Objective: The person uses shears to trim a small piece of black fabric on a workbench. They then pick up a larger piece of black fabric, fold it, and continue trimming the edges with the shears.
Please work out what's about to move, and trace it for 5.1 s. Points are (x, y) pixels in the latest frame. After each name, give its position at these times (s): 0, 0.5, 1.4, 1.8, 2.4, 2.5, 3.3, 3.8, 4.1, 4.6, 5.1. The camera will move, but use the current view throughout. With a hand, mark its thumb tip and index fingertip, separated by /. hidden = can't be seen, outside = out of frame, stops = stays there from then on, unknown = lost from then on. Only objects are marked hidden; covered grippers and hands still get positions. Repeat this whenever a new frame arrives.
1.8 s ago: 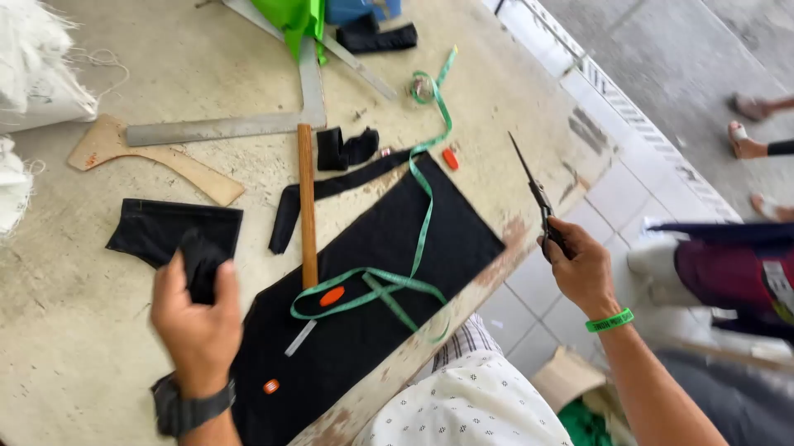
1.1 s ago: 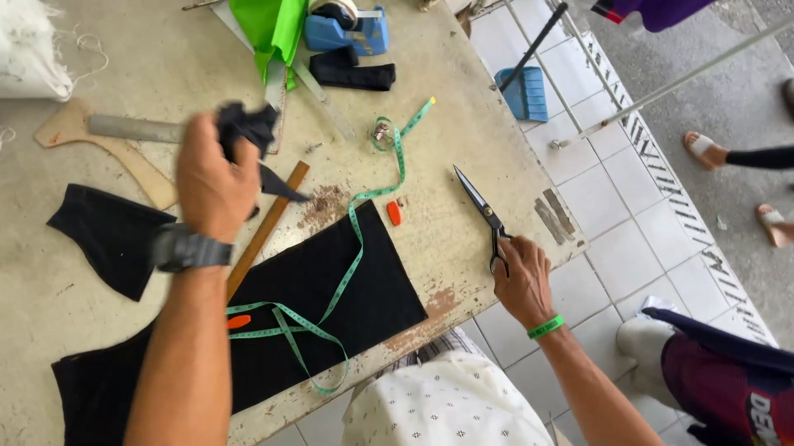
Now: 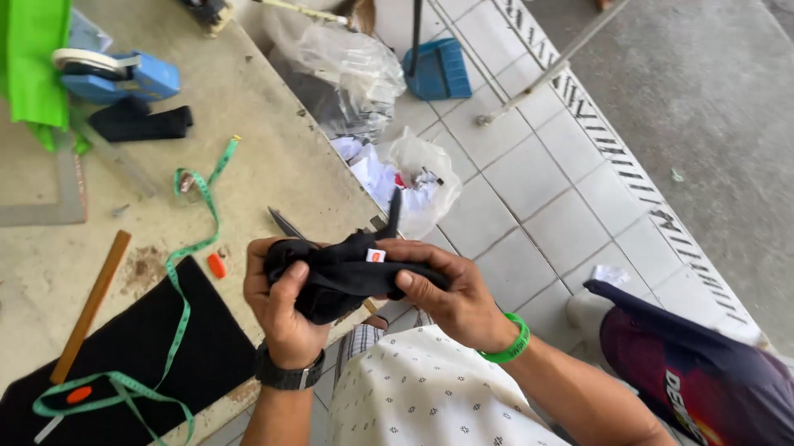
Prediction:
black-handled tailor's shears: (295, 233) (295, 233) (295, 233) (295, 233) (295, 233) (295, 233) (295, 233) (295, 233) (339, 274) (342, 363) (256, 372)
bunch of black fabric scraps: (325, 275) (327, 273) (203, 303) (177, 265) (181, 275) stops
long black fabric strip: (385, 275) (372, 273) (301, 280) (276, 255) (254, 295) (253, 294) (244, 300) (227, 299) (191, 307) (188, 311) (180, 328)
small white and red label: (376, 256) (379, 257) (293, 249) (271, 247) (265, 321) (264, 319) (256, 330) (221, 342) (190, 340) (200, 334) (196, 358)
left hand: (299, 267)/(296, 253) (305, 269)/(294, 254) (257, 273)/(237, 254) (236, 294)/(204, 265) (254, 331)/(262, 332) (254, 332)/(260, 329) (252, 333)/(250, 333) (216, 345)/(207, 333) (185, 343)/(177, 330) (199, 336)/(198, 331) (199, 367)/(188, 349)
right hand: (402, 277)/(382, 255) (399, 268)/(386, 244) (338, 272)/(339, 263) (305, 287)/(311, 270) (264, 330)/(273, 309) (262, 328)/(267, 308) (256, 344)/(259, 322) (311, 274)/(319, 249) (332, 269)/(337, 250) (356, 342)/(342, 349) (273, 345)/(249, 318)

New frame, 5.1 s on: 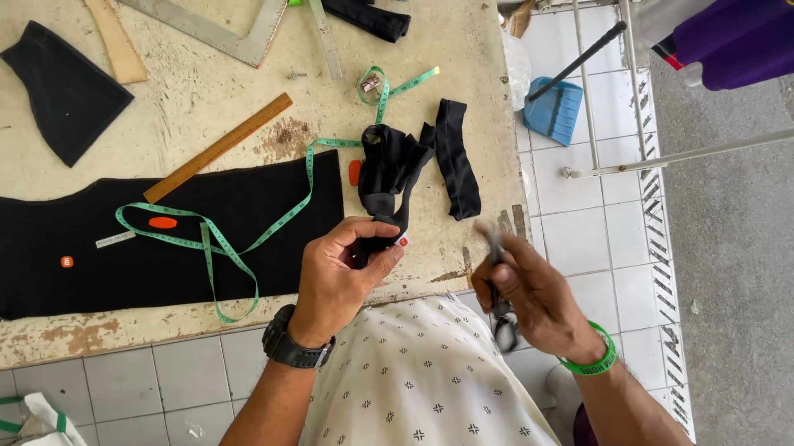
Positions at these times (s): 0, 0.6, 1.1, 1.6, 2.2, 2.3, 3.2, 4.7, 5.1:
black-handled tailor's shears: (499, 282) (474, 262) (475, 265) (469, 277) (480, 275) (480, 275) (496, 269) (494, 255) (512, 266)
long black fabric strip: (402, 208) (423, 225) (417, 217) (414, 214) (422, 218) (422, 218) (431, 219) (444, 239) (469, 269)
small white and red label: (402, 243) (419, 259) (415, 252) (422, 247) (431, 252) (431, 254) hidden hidden hidden
left hand: (402, 252)/(397, 231) (406, 254)/(413, 245) (411, 257)/(405, 238) (417, 251)/(413, 228) (423, 257)/(424, 234) (423, 258)/(424, 234) (423, 250)/(417, 211) (426, 252)/(436, 240) (456, 299)/(460, 250)
right hand: (497, 267)/(472, 231) (428, 263)/(429, 263) (486, 229)/(443, 241) (439, 278)/(441, 272) (438, 270)/(439, 268) (439, 271)/(441, 272) (447, 241)/(455, 249) (456, 221)/(447, 218) (469, 233)/(460, 232)

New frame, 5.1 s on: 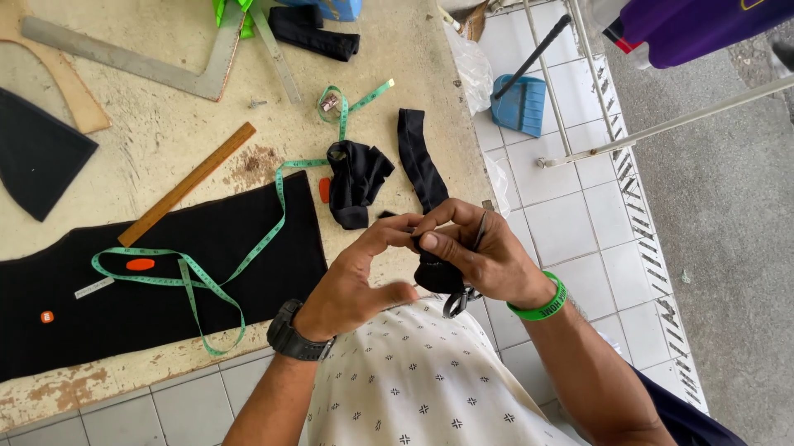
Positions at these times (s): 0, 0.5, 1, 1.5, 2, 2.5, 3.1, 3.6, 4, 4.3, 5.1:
black-handled tailor's shears: (471, 258) (488, 240) (490, 242) (470, 252) (470, 254) (439, 250) (450, 242) (443, 261) (431, 265) (426, 263) (441, 268)
long black fabric strip: (434, 266) (432, 261) (409, 244) (415, 248) (398, 257) (356, 239) (325, 223) (290, 244) (287, 256) (303, 259) (314, 251)
left hand: (423, 297)/(423, 249) (406, 266)/(402, 253) (395, 231)/(404, 221) (396, 236)/(403, 227) (408, 257)/(405, 245) (363, 235)/(364, 225) (334, 227)/(339, 213) (311, 266)/(286, 201) (326, 277)/(294, 198) (339, 280)/(309, 194) (340, 269)/(305, 189)
right hand: (430, 232)/(422, 232) (441, 224)/(433, 214) (427, 241)/(417, 230) (430, 250)/(418, 222) (421, 252)/(414, 246) (414, 238)/(413, 247) (446, 281)/(433, 263) (458, 355)/(475, 260) (444, 346)/(466, 258) (440, 343)/(460, 261) (448, 344)/(464, 279)

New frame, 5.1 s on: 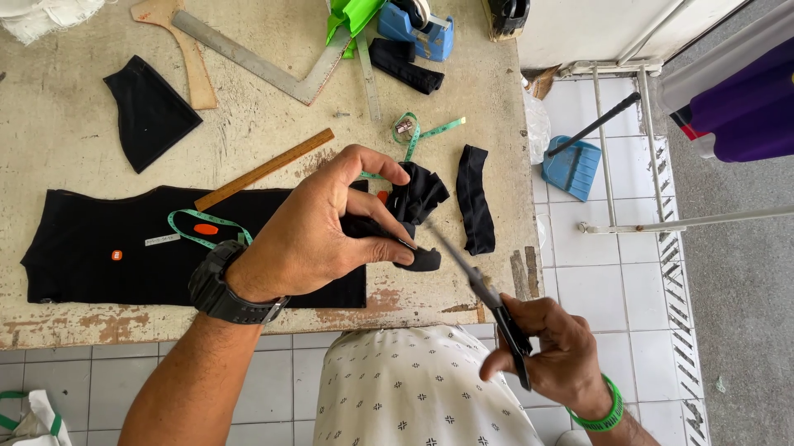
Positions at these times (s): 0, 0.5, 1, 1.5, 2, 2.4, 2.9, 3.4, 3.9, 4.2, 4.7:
black-handled tailor's shears: (486, 292) (505, 274) (494, 276) (508, 198) (482, 156) (474, 150) (446, 155) (468, 160) (454, 190) (438, 189) (499, 167)
long black fabric strip: (395, 242) (389, 234) (394, 227) (403, 223) (404, 222) (410, 223) (417, 260) (404, 241) (400, 234) (404, 233) (390, 233)
left hand: (412, 263)/(402, 188) (398, 240)/(392, 186) (389, 220)/(390, 185) (404, 235)/(406, 232) (401, 252)/(407, 256) (416, 271)/(390, 201) (420, 265)/(421, 266) (404, 246)/(409, 241) (409, 256)/(411, 244) (417, 259)/(418, 261) (389, 247)/(393, 241)
right hand: (478, 367)/(507, 308) (489, 358)/(536, 292) (487, 363)/(513, 292) (460, 263)/(479, 239) (429, 235)/(460, 205) (432, 230)/(456, 195) (429, 234)/(447, 195) (445, 246)/(479, 206) (430, 248)/(474, 219) (430, 253)/(469, 218) (473, 237)/(481, 199)

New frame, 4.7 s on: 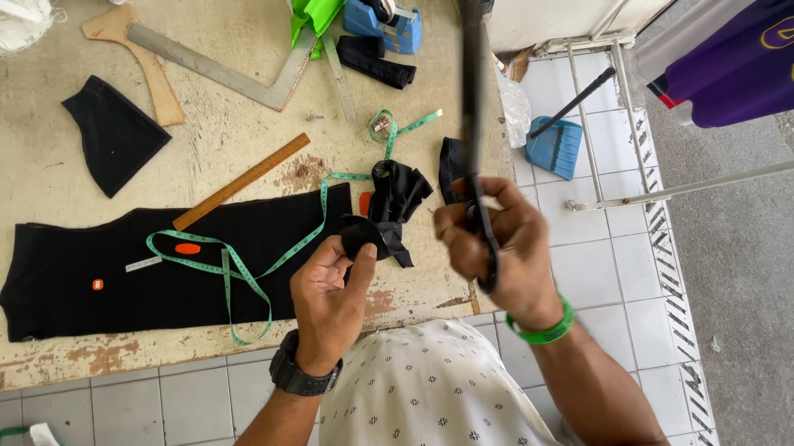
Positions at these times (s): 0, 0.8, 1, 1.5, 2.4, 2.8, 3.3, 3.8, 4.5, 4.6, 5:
black-handled tailor's shears: (473, 161) (408, 184) (398, 197) (440, 168) (410, 185) (402, 183) (406, 202) (425, 189) (428, 185) (420, 188) (412, 178)
long black fabric strip: (370, 238) (379, 241) (384, 241) (377, 237) (382, 241) (388, 244) (381, 243) (391, 245) (407, 259) (407, 259) (403, 241)
left hand: (370, 252)/(375, 245) (392, 266)/(393, 270) (395, 267)/(399, 261) (380, 243)/(385, 243) (390, 257)/(390, 263) (398, 257)/(395, 267) (393, 256)/(396, 259) (374, 245)/(385, 248) (395, 263)/(396, 262) (400, 263)/(402, 267) (397, 255)/(392, 259)
right hand: (453, 235)/(458, 195) (408, 257)/(438, 218) (410, 257)/(437, 221) (429, 262)/(440, 212) (405, 251)/(442, 216) (414, 248)/(439, 208) (391, 281)/(432, 222) (415, 264)/(433, 217) (419, 258)/(438, 214) (414, 262)/(433, 216) (413, 256)/(435, 214)

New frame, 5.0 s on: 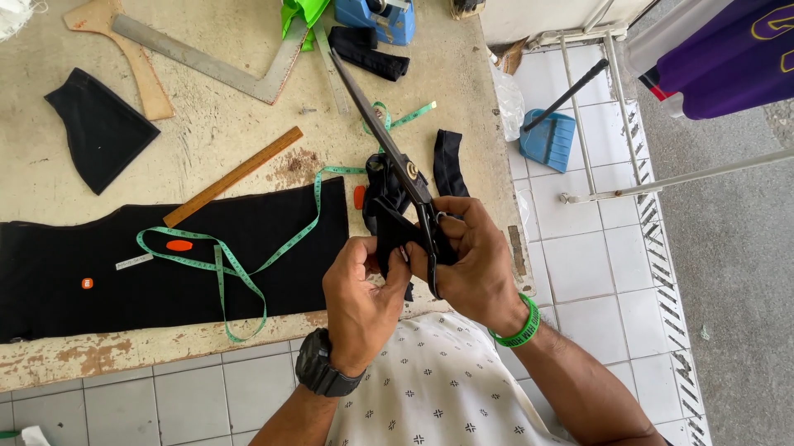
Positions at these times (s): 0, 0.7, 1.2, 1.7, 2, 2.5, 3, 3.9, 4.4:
black-handled tailor's shears: (408, 171) (418, 165) (419, 166) (438, 102) (444, 150) (452, 168) (506, 199) (493, 231) (487, 246)
bunch of black fabric scraps: (383, 186) (383, 186) (383, 186) (383, 186) (383, 186) (383, 186) (383, 186) (428, 198) (535, 200)
long black fabric strip: (399, 235) (399, 227) (405, 224) (426, 208) (426, 207) (426, 207) (426, 207) hidden hidden
small white and red label: (404, 254) (403, 241) (400, 236) (380, 233) (357, 243) (247, 150) (232, 136) stops
left hand: (394, 249)/(389, 252) (391, 242)/(380, 228) (398, 239)/(396, 241) (377, 238)/(382, 232) (359, 241)/(364, 246) (253, 153)/(253, 153) (364, 165)/(356, 152) (423, 223)/(422, 203) (517, 207)/(523, 185)
right hand: (410, 249)/(431, 207) (413, 236)/(432, 197) (414, 237)/(432, 200) (432, 169)/(468, 136) (446, 199)/(459, 168) (462, 216)/(466, 193) (498, 243)/(510, 228) (484, 276)/(487, 255) (477, 265)/(480, 270)

